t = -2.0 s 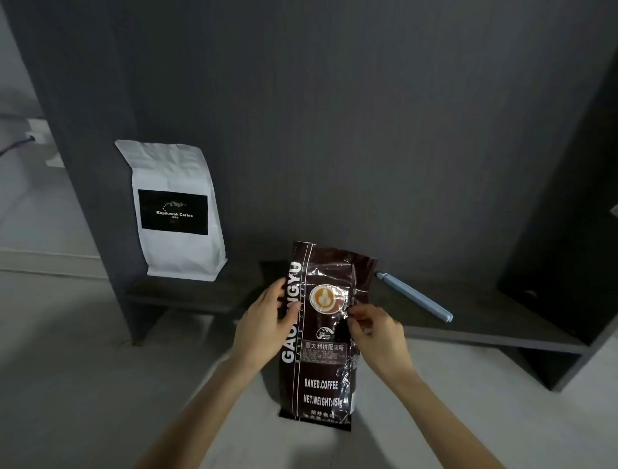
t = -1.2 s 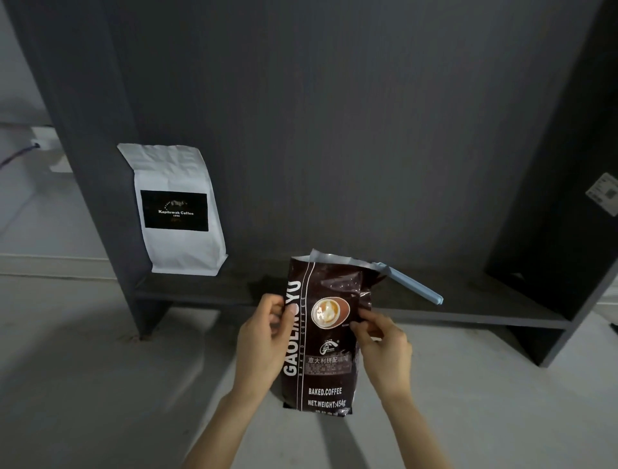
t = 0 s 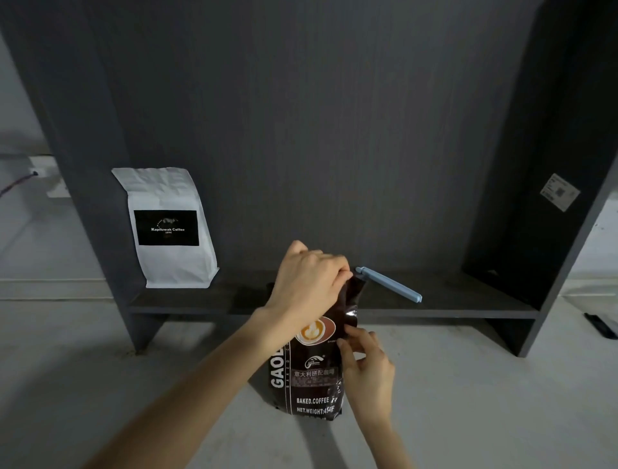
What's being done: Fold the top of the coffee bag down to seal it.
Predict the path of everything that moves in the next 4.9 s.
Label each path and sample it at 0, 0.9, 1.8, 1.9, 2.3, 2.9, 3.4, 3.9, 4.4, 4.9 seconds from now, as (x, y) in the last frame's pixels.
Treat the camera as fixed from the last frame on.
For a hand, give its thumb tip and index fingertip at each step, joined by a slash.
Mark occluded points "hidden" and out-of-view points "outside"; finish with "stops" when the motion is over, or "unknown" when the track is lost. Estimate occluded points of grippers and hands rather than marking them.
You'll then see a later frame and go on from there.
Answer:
dark brown coffee bag: (311, 356) (313, 344) (317, 345) (316, 346) (315, 358) (313, 372) (312, 368) (314, 366) (312, 360) (316, 352)
left hand: (352, 266)/(346, 272) (252, 302)/(269, 277) (287, 330)/(288, 328) (287, 331)/(287, 330) (282, 326)/(288, 320) (270, 331)/(289, 333) (289, 346)/(293, 314) (289, 344)/(294, 332) (287, 332)/(292, 319) (295, 322)/(297, 310)
right hand: (342, 337)/(340, 325) (344, 342)/(343, 332) (347, 335)/(348, 318) (349, 329)/(349, 313) (351, 325)/(351, 322) (359, 338)/(344, 337) (343, 342)/(352, 311) (345, 340)/(342, 336) (343, 330)/(340, 322) (349, 323)/(346, 316)

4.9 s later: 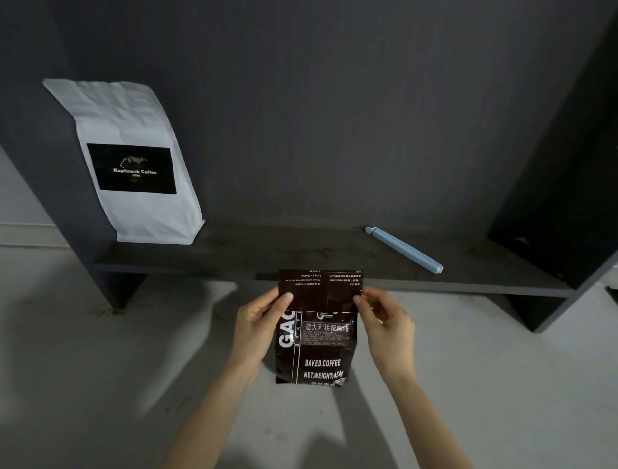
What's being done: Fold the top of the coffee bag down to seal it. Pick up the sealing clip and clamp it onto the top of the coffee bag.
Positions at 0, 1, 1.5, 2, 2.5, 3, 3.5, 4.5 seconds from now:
dark brown coffee bag: (318, 328) (319, 310) (321, 310) (323, 318) stops
light blue sealing clip: (405, 250) (405, 250) (405, 250) (414, 253) (417, 252) (380, 214) (331, 275) (301, 281)
left hand: (295, 294)/(297, 281) (294, 274)/(287, 261) (310, 249)/(303, 229) (411, 242)/(418, 223) (414, 255)/(417, 241) (350, 192)/(363, 185) (280, 259)/(295, 252) (251, 252)/(268, 242)
right hand: (358, 297)/(356, 289) (356, 275)/(356, 267) (377, 258)/(374, 250) (427, 262)/(432, 249) (436, 256)/(432, 247) (418, 232)/(411, 221) (350, 292)/(347, 278) (344, 314)/(336, 308)

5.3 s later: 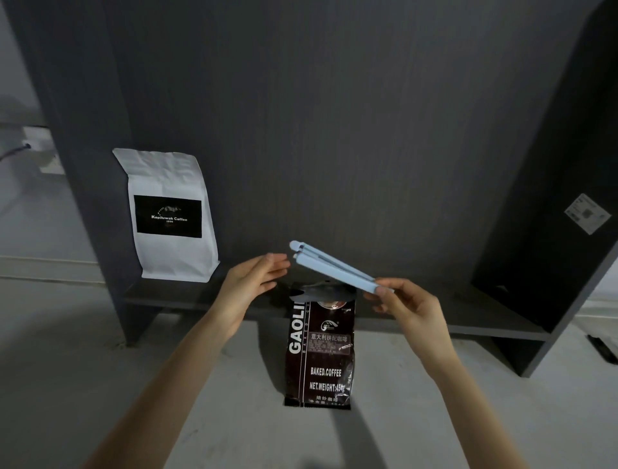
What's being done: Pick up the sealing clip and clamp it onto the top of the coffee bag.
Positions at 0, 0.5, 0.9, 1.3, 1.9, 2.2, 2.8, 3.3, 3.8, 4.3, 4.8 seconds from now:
dark brown coffee bag: (321, 348) (321, 345) (324, 350) (325, 367) (325, 370) (326, 371) (325, 371) (326, 372) (326, 373) (323, 355) (314, 357)
light blue sealing clip: (335, 269) (354, 265) (354, 281) (346, 315) (331, 332) (331, 332) (329, 332) (327, 334) (327, 335) (323, 307) (310, 302)
left hand: (274, 255)/(288, 255) (305, 284)/(304, 275) (304, 307)/(305, 290) (301, 334)/(300, 318) (301, 340)/(306, 328) (301, 340)/(306, 327) (298, 328)/(299, 311) (296, 328)/(294, 328) (296, 335)/(295, 321) (297, 382)/(296, 353) (286, 371)/(289, 350)
right hand: (377, 290)/(371, 286) (386, 283)/(381, 280) (389, 302)/(384, 300) (383, 333)/(380, 330) (365, 336)/(364, 325) (365, 335)/(364, 326) (366, 338)/(366, 330) (365, 339)/(365, 331) (364, 340)/(367, 322) (352, 380)/(351, 357) (346, 370)/(342, 350)

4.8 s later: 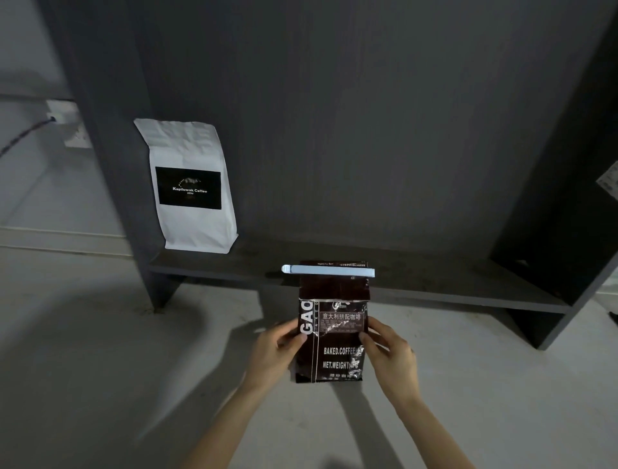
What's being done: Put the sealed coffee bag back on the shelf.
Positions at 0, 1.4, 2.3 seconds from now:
dark brown coffee bag: (332, 323) (266, 210) (266, 208)
light blue sealing clip: (328, 271) (265, 168) (262, 162)
left hand: (305, 334)/(308, 315) (240, 220)/(238, 210) (254, 200)/(235, 160)
right hand: (364, 334)/(360, 316) (291, 233)/(293, 208) (318, 213)/(333, 169)

